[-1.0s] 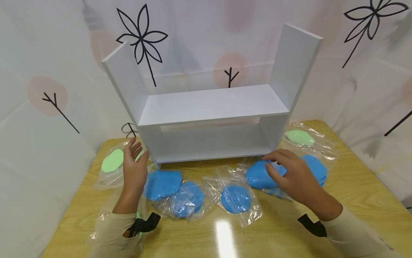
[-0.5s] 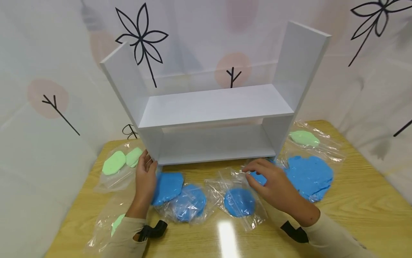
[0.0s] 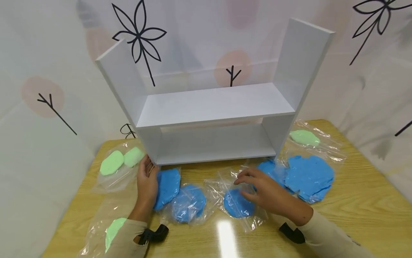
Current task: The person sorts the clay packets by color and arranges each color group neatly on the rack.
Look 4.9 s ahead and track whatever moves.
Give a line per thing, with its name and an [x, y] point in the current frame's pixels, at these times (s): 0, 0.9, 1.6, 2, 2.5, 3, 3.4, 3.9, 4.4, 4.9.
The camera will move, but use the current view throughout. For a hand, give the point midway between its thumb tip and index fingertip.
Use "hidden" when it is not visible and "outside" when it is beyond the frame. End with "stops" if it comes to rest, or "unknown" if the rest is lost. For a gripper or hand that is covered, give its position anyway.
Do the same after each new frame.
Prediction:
right hand: [244, 190] [240, 202] [239, 203] [238, 205] [238, 202] [239, 199] [237, 200] [240, 194] [240, 194] [247, 179]

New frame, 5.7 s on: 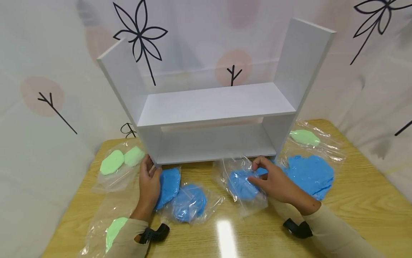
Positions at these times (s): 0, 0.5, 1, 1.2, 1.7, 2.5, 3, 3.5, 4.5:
small round blue clay packet: [243, 185] [249, 170] [252, 157] [253, 155] [253, 151] [255, 144] stops
medium oval blue clay packet: [267, 172] [267, 172] [267, 172] [267, 172] [267, 172] [267, 172] [267, 172] [267, 172] [268, 183]
right hand: [257, 176] [265, 162] [267, 152] [267, 151] [260, 158] [264, 151] [265, 151] [271, 171] [268, 188]

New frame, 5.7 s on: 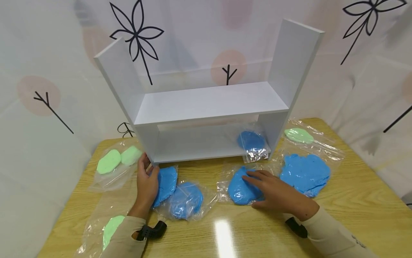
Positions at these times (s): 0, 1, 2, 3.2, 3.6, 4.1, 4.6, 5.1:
medium oval blue clay packet: [245, 186] [243, 190] [242, 193] [238, 197] [234, 192] [237, 188] [239, 181] [242, 170]
right hand: [253, 192] [251, 196] [252, 196] [252, 197] [249, 194] [251, 191] [265, 183] [260, 168]

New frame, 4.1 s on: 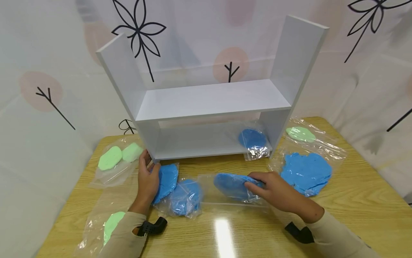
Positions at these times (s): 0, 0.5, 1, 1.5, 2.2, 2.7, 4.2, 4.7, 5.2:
medium oval blue clay packet: [238, 186] [240, 178] [243, 168] [233, 151] [227, 142] stops
right hand: [252, 189] [266, 181] [262, 166] [252, 150] [243, 143] [239, 148] [270, 172] [292, 165] [302, 162]

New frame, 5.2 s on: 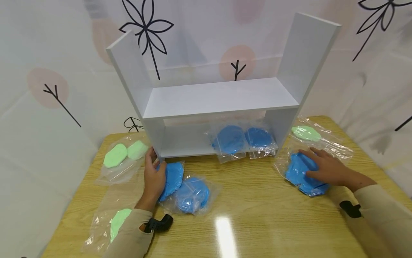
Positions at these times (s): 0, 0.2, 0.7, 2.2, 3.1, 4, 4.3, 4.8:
large blue clay packet: [310, 173] [310, 173] [306, 176] [289, 200] [264, 208] [227, 189] [220, 181] [206, 161]
right hand: [308, 161] [309, 160] [308, 164] [293, 188] [278, 200] [246, 183] [237, 173] [222, 157]

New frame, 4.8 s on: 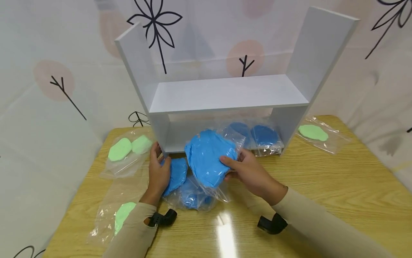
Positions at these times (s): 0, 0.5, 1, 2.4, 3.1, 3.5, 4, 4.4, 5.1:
large blue clay packet: [211, 158] [202, 142] [194, 137] [193, 140] stops
right hand: [228, 155] [218, 147] [211, 141] [214, 148] [227, 162] [252, 151] [277, 135] [292, 127] [306, 117]

